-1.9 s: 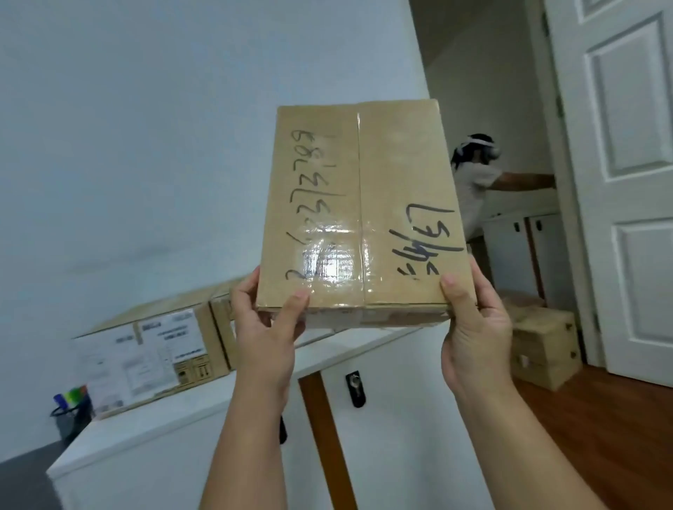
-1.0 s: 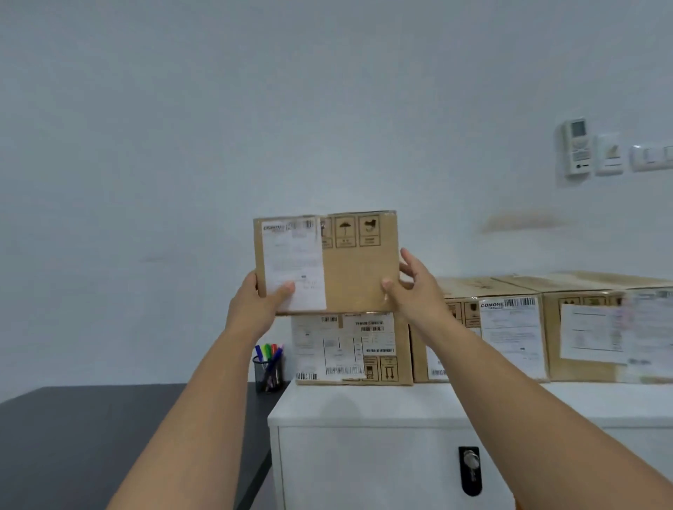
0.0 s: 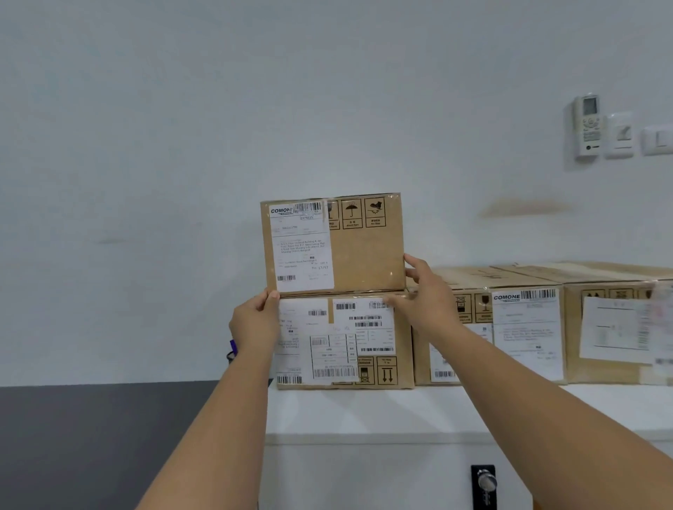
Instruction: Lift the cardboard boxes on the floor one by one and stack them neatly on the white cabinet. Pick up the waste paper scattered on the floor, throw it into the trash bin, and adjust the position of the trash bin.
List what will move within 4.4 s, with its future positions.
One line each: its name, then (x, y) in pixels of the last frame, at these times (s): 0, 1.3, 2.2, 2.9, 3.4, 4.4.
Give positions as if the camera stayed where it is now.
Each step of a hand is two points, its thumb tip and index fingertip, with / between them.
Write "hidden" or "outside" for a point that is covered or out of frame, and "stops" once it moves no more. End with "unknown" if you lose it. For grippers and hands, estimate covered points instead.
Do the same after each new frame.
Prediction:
left hand: (271, 292)/(273, 286) (347, 349)/(331, 314) unknown
right hand: (381, 298)/(401, 253) (469, 366)/(470, 322) unknown

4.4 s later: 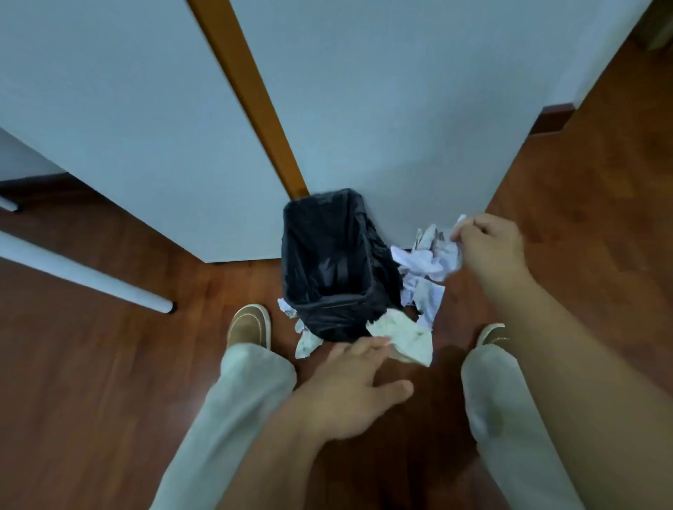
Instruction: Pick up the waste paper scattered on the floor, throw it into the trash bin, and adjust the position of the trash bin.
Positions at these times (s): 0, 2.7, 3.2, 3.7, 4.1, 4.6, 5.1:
crumpled pale yellow paper: (403, 335) (345, 276) stops
large crumpled white paper: (429, 256) (326, 266) stops
crumpled white paper: (425, 299) (425, 299) (425, 299) (422, 293) (407, 336) (382, 365) (305, 349)
pale yellow paper scrap: (307, 342) (307, 342) (307, 342) (307, 342) (302, 342) (284, 384) (244, 306)
left hand: (407, 377)/(393, 334) (288, 268)/(290, 260) unknown
right hand: (465, 233)/(448, 239) (399, 219)/(396, 213) unknown

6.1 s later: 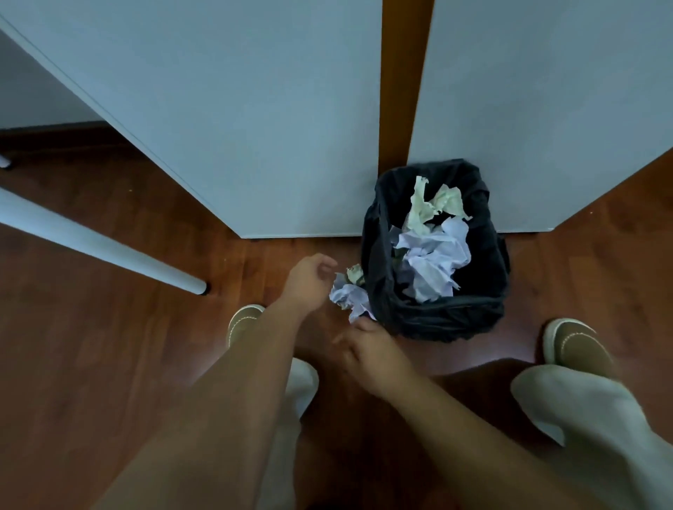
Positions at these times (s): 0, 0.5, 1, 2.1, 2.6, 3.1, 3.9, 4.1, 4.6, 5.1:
trash bin with black liner: (436, 250) (436, 250) (436, 250) (436, 250) (437, 257) (421, 269) (338, 261) (294, 253) (217, 244) (201, 238)
small crumpled white paper: (350, 298) (350, 298) (336, 311) (479, 231) (546, 192) stops
small pale yellow paper wad: (355, 273) (355, 273) (358, 265) (413, 141) (396, 211) stops
left hand: (322, 282)/(334, 269) (351, 288)/(349, 275) (355, 292)/(350, 277) (395, 203)/(396, 155) (393, 268)/(378, 255) (353, 287)/(350, 275) (272, 287)/(263, 260) (222, 290)/(213, 268) (166, 266)/(149, 254) (149, 253)/(138, 242)

